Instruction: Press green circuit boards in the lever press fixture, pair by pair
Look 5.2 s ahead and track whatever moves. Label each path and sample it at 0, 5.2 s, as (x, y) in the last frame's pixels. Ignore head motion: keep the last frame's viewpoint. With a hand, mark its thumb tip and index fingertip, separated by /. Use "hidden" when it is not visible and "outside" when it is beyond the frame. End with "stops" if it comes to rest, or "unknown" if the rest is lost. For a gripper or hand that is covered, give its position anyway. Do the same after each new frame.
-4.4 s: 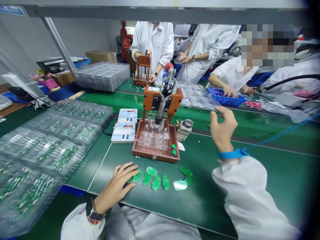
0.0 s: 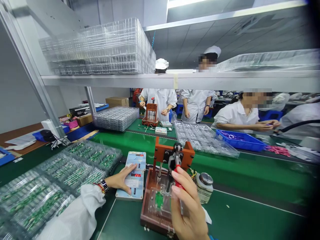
left hand: (131, 196)/(136, 165) (120, 206)/(124, 201)
right hand: (178, 194)/(170, 190) (168, 187)/(175, 190)

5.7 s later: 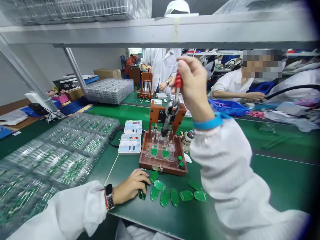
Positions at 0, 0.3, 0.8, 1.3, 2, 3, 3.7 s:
red-handled press lever: (178, 80) (173, 86) stops
green circuit board: (154, 152) (154, 152) (154, 152) (153, 152) (222, 134) (222, 140) (222, 140)
green circuit board: (166, 154) (166, 154) hidden hidden (223, 135) hidden hidden
green circuit board: (142, 194) (138, 182) (139, 181) (134, 189) (133, 192) (139, 157) (154, 151)
green circuit board: hidden (140, 190) (140, 190) (140, 190) (140, 190) (139, 189) (166, 152)
left hand: (139, 187)/(147, 198) (129, 184)/(142, 178) (138, 193)/(140, 177) (136, 198)/(141, 179) (138, 197)/(137, 182) (146, 161)/(145, 153) (156, 156)/(158, 147)
right hand: (183, 61)/(169, 70) (186, 126)/(183, 127) (157, 157)/(154, 151) (154, 155)/(151, 150) (212, 135)/(215, 130) (141, 198)/(137, 191) (164, 156)/(161, 150)

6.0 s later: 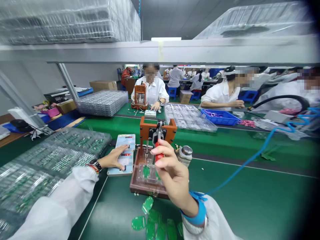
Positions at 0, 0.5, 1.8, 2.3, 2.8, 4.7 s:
clear plastic tray: (50, 167) (50, 167) outside hidden hidden hidden
left hand: (126, 170)/(129, 146) (123, 171)/(128, 148) (70, 163)/(74, 154) unknown
right hand: (159, 164)/(154, 168) (160, 165)/(156, 169) (158, 165)/(154, 168) (163, 164)/(153, 159) unknown

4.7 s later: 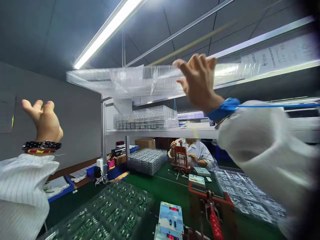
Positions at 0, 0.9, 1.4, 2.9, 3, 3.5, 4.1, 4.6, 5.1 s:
red-handled press lever: (215, 225) hidden hidden hidden hidden hidden (200, 204) (209, 170) (207, 173)
clear plastic tray: (158, 79) (143, 110) (143, 110) (141, 111) (141, 111) (141, 112) (145, 118) hidden hidden
left hand: (55, 105)/(28, 96) (142, 115)/(138, 107) (139, 108)/(138, 107) (142, 109)/(138, 107) (142, 109)/(138, 107) (142, 111)/(138, 111) (153, 176)/(157, 165) outside outside
right hand: (176, 77)/(174, 63) (160, 104)/(161, 102) (156, 106)/(155, 103) (160, 106)/(160, 103) (160, 106)/(159, 102) (159, 109)/(158, 106) (193, 203)/(182, 185) (202, 157)/(200, 153) outside

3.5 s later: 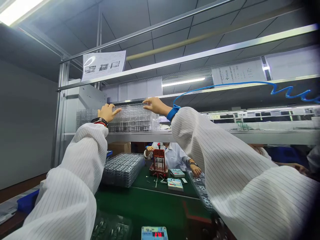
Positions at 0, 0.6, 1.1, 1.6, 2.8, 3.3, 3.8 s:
red-handled press lever: hidden outside (214, 189) (206, 189) stops
clear plastic tray: (120, 109) (128, 116) hidden hidden hidden hidden hidden
left hand: (120, 109)/(115, 109) (139, 211)/(145, 188) unknown
right hand: (143, 108)/(142, 104) outside/(197, 232) (205, 171)/(198, 163) outside outside unknown

